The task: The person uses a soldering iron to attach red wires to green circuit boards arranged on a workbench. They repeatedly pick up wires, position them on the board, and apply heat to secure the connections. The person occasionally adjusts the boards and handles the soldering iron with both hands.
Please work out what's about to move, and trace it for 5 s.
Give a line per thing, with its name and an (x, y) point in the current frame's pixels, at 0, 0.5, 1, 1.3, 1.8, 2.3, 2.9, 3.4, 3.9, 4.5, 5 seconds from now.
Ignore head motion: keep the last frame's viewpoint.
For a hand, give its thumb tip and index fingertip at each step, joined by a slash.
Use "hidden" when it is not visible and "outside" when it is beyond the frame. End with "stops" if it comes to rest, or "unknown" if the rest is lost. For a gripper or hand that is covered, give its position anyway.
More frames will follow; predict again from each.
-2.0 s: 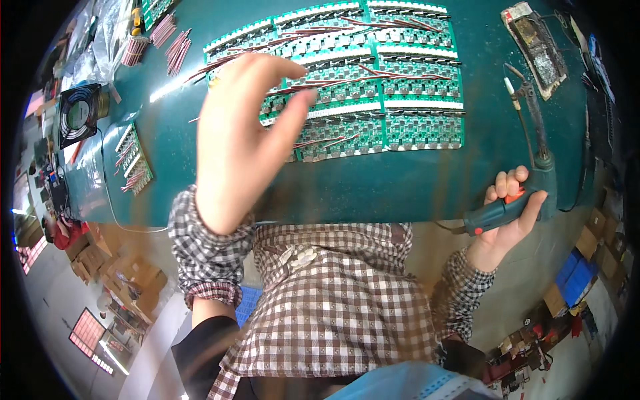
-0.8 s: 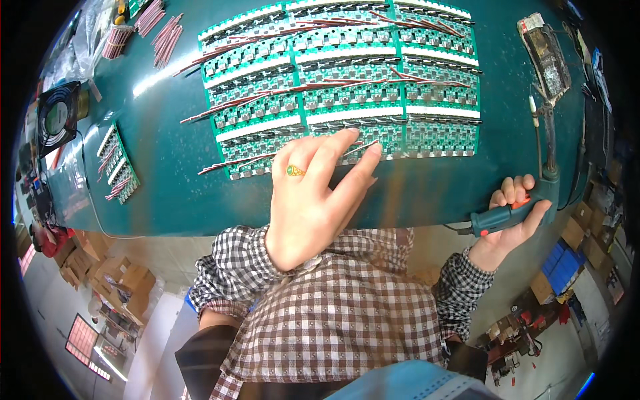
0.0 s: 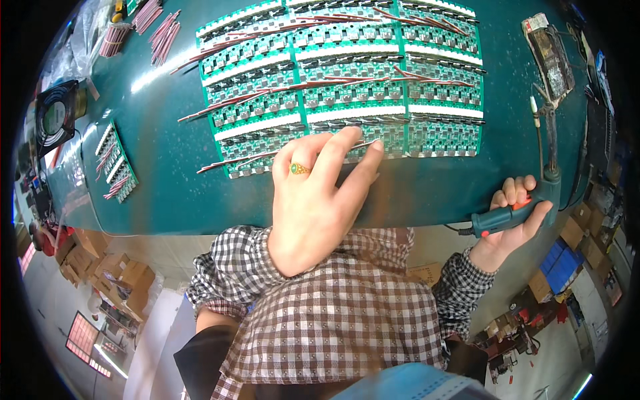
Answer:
teal soldering gun: (549, 188) (548, 189) (545, 185) (539, 175) (537, 184) (547, 177) stops
green circuit board with red wires: (352, 78) (352, 78) (352, 78) (358, 68) (330, 84) (313, 59) (371, 162) (364, 179) (363, 175) (370, 166) (289, 115)
green circuit board with red wires: (250, 88) (250, 88) (250, 88) (250, 88) (267, 135) (245, 132) (244, 147) stops
left hand: (356, 181)/(378, 150) (351, 178)/(370, 155) (329, 120)/(324, 90) (335, 38)/outside (287, 58)/(269, 16) (216, 31)/outside (178, 159)/(180, 81) (176, 171)/(179, 94) (182, 165)/(185, 95) (193, 159)/(197, 87) (230, 79)/(233, 48)
right hand: (551, 208)/(529, 182) (551, 208)/(530, 183) (545, 204)/(527, 182) (539, 184)/(522, 169) (544, 178)/(528, 164) (546, 184)/(530, 166) (546, 185)/(530, 168) (546, 190)/(529, 173) stops

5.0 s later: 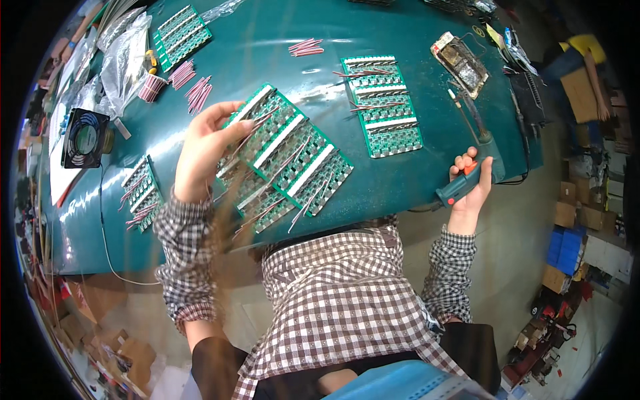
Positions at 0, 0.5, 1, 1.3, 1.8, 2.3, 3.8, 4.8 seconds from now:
green circuit board with red wires: (287, 150) (315, 127) (319, 121) (318, 120) (315, 115) stops
green circuit board with red wires: (250, 188) (250, 188) (250, 188) (250, 188) (250, 188) (241, 171) (248, 142) (244, 140)
left hand: (250, 124)/(247, 107) (288, 90)/(285, 76) (296, 80)/(291, 68) (300, 74)/(291, 61) (296, 85)/(286, 56) (291, 211)/(276, 152) (287, 167)/(288, 157) (273, 144)/(266, 127)

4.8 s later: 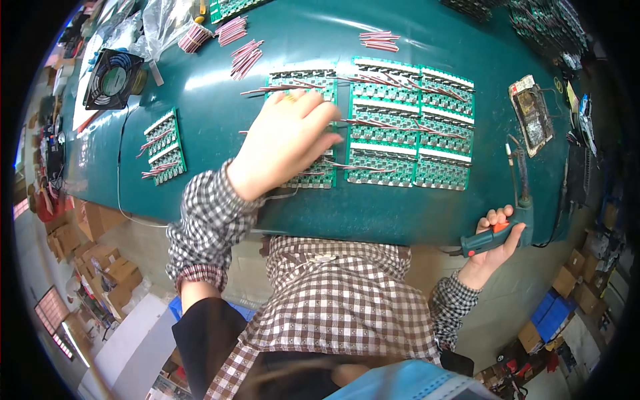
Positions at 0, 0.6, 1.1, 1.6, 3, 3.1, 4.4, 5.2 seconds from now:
teal soldering gun: (524, 212) (554, 191) (549, 195) (545, 191) stops
green circuit board with red wires: (301, 124) (316, 122) (321, 119) stops
left hand: (331, 136)/(329, 118) (337, 187)/(352, 126) (335, 195)/(348, 133) (340, 200)/(345, 139) (338, 202)/(355, 133) (339, 202)/(355, 132) unknown
right hand: (523, 225)/(508, 210) (560, 198)/(546, 186) (550, 199)/(531, 195) (396, 79)/(395, 62) (378, 85)/(381, 71) (378, 84)/(381, 71) (439, 87)/(445, 79) (531, 159)/(545, 156)

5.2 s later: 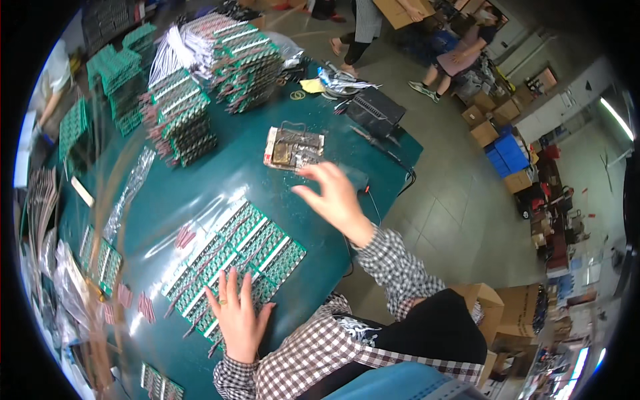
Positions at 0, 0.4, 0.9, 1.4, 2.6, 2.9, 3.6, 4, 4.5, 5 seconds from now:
teal soldering gun: (355, 178) (348, 181) (341, 176) (445, 127) (329, 243) (328, 243) (325, 243) (326, 241) (343, 234) (347, 226)
left hand: (271, 307)/(247, 276) (282, 287)/(263, 256) (277, 275)/(261, 252) (277, 273)/(258, 249) (241, 261)/(246, 258) (244, 259)/(247, 256) (244, 261)/(248, 257) (237, 268)/(241, 259) (250, 304)/(244, 298) (205, 315)/(198, 308)
right hand: (299, 193)/(305, 178) (343, 198)/(360, 200) (334, 194)/(341, 193) (434, 148)/(426, 134) (336, 257)/(317, 255) (335, 256)/(317, 255) (332, 252)/(316, 256) (336, 248)/(317, 254) (354, 245)/(333, 246) (358, 233)/(337, 239)

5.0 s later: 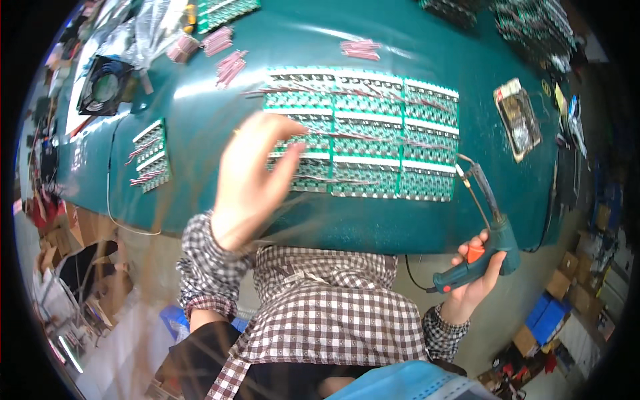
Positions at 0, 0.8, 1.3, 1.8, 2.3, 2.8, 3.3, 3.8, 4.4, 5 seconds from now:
teal soldering gun: (501, 236) (511, 230) (510, 236) (504, 220) (480, 214) (528, 219) stops
short red wire: hidden hidden (250, 75) (353, 168) (425, 234) (416, 182) (401, 176) stops
left hand: (300, 145)/(304, 130) (240, 75)/(235, 74) (245, 75)/(239, 74) (347, 180)/(349, 171) (418, 241)/(416, 231) (406, 193)/(403, 186) (392, 184)/(391, 179) stops
right hand: (505, 255)/(483, 233) (513, 246)/(495, 227) (511, 252)/(495, 232) (495, 236)/(485, 215) (434, 229)/(460, 208) (527, 225)/(517, 210) stops

